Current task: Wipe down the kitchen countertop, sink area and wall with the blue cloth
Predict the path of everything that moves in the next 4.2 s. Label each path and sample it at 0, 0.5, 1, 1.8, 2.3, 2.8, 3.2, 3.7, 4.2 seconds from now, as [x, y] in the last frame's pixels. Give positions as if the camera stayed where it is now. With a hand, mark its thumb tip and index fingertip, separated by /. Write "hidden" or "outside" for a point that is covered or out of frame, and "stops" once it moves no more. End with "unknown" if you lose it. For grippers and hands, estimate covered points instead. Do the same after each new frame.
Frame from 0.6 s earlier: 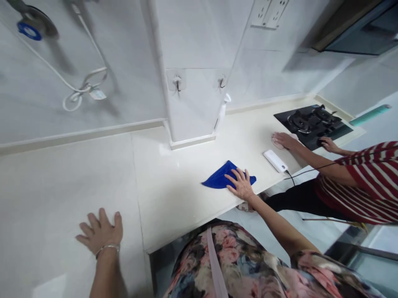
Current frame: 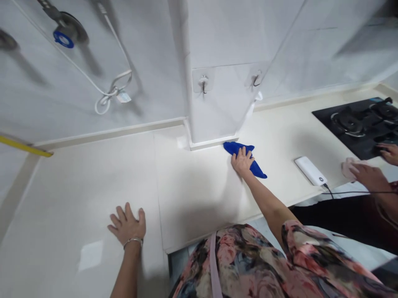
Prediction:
blue cloth: [244, 156] [199, 159] [197, 188] [289, 180] [240, 188] [197, 210] [257, 188] [194, 192] [190, 193]
right hand: [234, 154]/[239, 148] [187, 165]/[189, 155] [197, 202]/[192, 190] [282, 185]/[289, 177] [227, 190]/[235, 180] [199, 223]/[196, 207] [256, 200]/[259, 189] [191, 206]/[190, 192] [193, 202]/[188, 189]

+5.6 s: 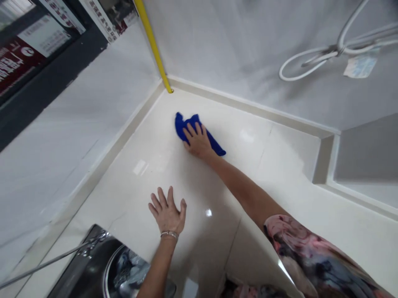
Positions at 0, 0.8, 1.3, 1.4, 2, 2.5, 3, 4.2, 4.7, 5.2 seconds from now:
blue cloth: [195, 132] [231, 222] [233, 169] [231, 160] [182, 127] [118, 186] [104, 208] [231, 143] [178, 117] [129, 168]
left hand: [181, 200]/[169, 188] [169, 210]/[165, 197] [128, 226]/[113, 226] [130, 221]/[112, 224] [142, 216]/[116, 223] [145, 217]/[117, 224] [137, 227]/[118, 222] [131, 220]/[116, 218] stops
right hand: [185, 142]/[185, 129] [229, 236]/[218, 221] [230, 179]/[227, 163] [229, 169]/[230, 153] [168, 135]/[178, 123] [104, 206]/[102, 193] [108, 219]/[101, 218] [229, 152]/[230, 138] [166, 126]/[173, 114] [120, 185]/[115, 174]

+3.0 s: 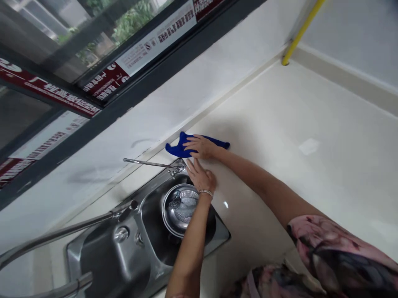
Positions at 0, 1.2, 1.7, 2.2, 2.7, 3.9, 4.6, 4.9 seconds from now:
blue cloth: [190, 145] [344, 138] [282, 89] [216, 122] [204, 107] [250, 74] [183, 130] [188, 135]
left hand: [206, 172]/[194, 160] [206, 164]/[194, 157] stops
right hand: [191, 155]/[184, 151] [335, 147]/[343, 133] [263, 95]/[276, 84] [206, 133]/[204, 122] [200, 119]/[201, 101] [244, 89]/[238, 83] [177, 138]/[172, 134] [187, 142]/[181, 139]

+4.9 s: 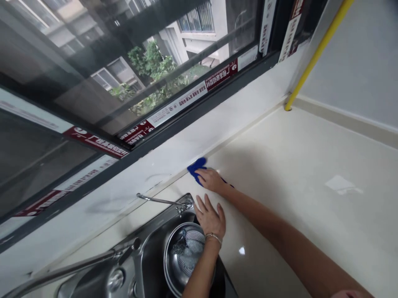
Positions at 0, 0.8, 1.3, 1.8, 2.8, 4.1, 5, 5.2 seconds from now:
blue cloth: [200, 170] [239, 233] outside [144, 255] [149, 201] [144, 202] [144, 203] [139, 203]
left hand: [215, 204]/[205, 195] [219, 220]/[239, 213] [181, 287]/[199, 271] [120, 259]/[129, 242] [152, 202]/[156, 191] [152, 200]/[154, 197] [152, 201]/[154, 193] [143, 207]/[146, 199]
right hand: [198, 176]/[193, 173] [242, 234]/[228, 225] [208, 295]/[196, 282] [247, 222]/[241, 213] [255, 215]/[252, 206] [200, 200]/[197, 202] [205, 194]/[202, 197] [204, 195]/[202, 197]

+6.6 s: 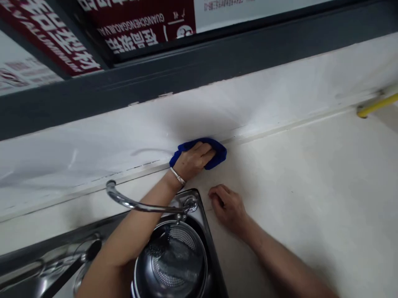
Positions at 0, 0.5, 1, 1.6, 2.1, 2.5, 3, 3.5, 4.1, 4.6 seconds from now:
blue cloth: [200, 153] [165, 169] [97, 209] [133, 204] [129, 210] [97, 215] [165, 196] [179, 189] stops
left hand: [207, 155]/[212, 154] [174, 170]/[179, 163] [121, 201]/[105, 195] [148, 196]/[150, 181] [140, 199]/[142, 184] [109, 206]/[111, 197] [181, 190]/[179, 175] [121, 196]/[108, 190] [126, 193]/[107, 194] [127, 193]/[111, 194]
right hand: [216, 196]/[208, 197] [222, 199]/[217, 200] [217, 199]/[213, 199] [216, 200]/[212, 198] [220, 201]/[216, 199] [217, 200]/[213, 199] [217, 200]/[214, 197] stops

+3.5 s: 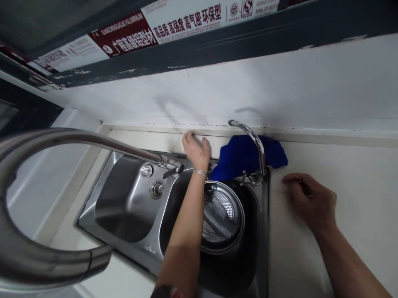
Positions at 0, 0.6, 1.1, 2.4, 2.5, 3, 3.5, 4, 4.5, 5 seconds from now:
left hand: [203, 140]/[196, 132] [204, 141]/[191, 135] [205, 141]/[194, 136] [214, 146]/[210, 136] [215, 147]/[212, 136] [205, 140]/[193, 135] [206, 141]/[199, 135] [217, 144]/[218, 137] [206, 139]/[194, 135] [215, 145]/[211, 138]

